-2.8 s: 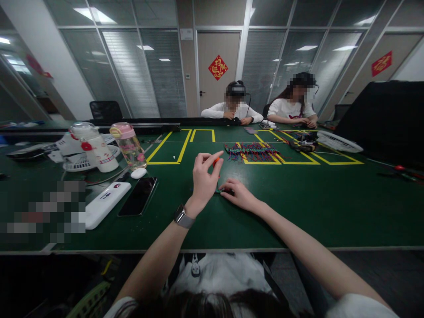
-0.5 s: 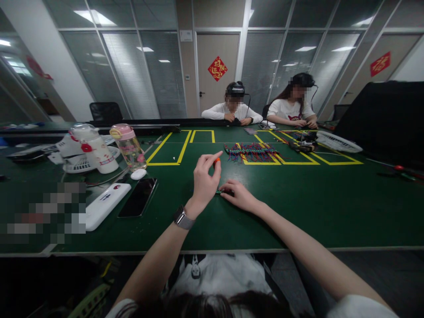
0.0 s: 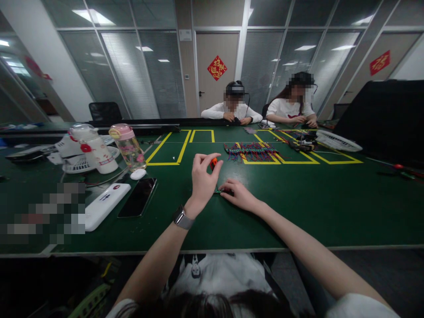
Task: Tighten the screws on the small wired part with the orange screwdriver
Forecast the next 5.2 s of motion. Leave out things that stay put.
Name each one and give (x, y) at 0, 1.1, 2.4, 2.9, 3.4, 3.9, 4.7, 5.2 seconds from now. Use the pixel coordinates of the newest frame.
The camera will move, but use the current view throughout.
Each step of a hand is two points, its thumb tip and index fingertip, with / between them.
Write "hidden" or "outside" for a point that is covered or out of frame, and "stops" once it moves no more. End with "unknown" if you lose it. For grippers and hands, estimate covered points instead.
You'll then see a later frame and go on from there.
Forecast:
orange-handled screwdriver: (215, 165) (218, 163) (214, 166) (215, 163) (213, 164) (207, 167) (203, 169) (196, 165)
left hand: (219, 161)/(221, 154) (221, 162)/(225, 152) (219, 161)/(221, 153) (218, 163)/(219, 148) (217, 162)/(216, 149) (208, 159)/(205, 150) (201, 160)/(197, 153) (190, 155)/(184, 148)

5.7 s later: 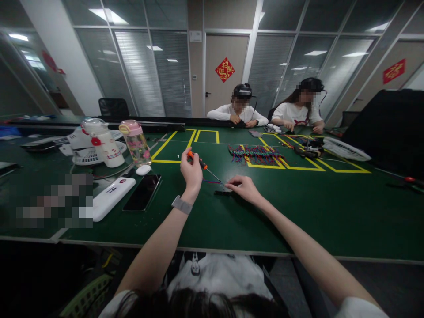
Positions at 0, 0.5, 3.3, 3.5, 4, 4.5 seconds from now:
orange-handled screwdriver: (202, 164) (203, 165) (210, 166) stops
small green part with red and black wires: (225, 187) (223, 187) hidden hidden (367, 191) (367, 191)
left hand: (196, 154)/(191, 147) (197, 155)/(193, 147) (205, 155)/(201, 148) stops

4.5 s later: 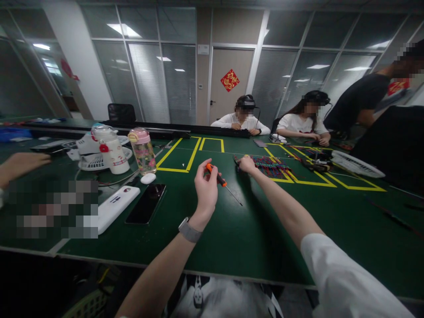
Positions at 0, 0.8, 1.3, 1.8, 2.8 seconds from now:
orange-handled screwdriver: (221, 179) (220, 180) (221, 180) (218, 175) (234, 181)
small green part with red and black wires: (238, 164) (238, 162) (233, 178) (224, 206) (231, 210)
left hand: (217, 167)/(212, 160) (217, 167)/(212, 160) (217, 167)/(212, 160) (216, 164)/(207, 154) (240, 182)/(241, 170)

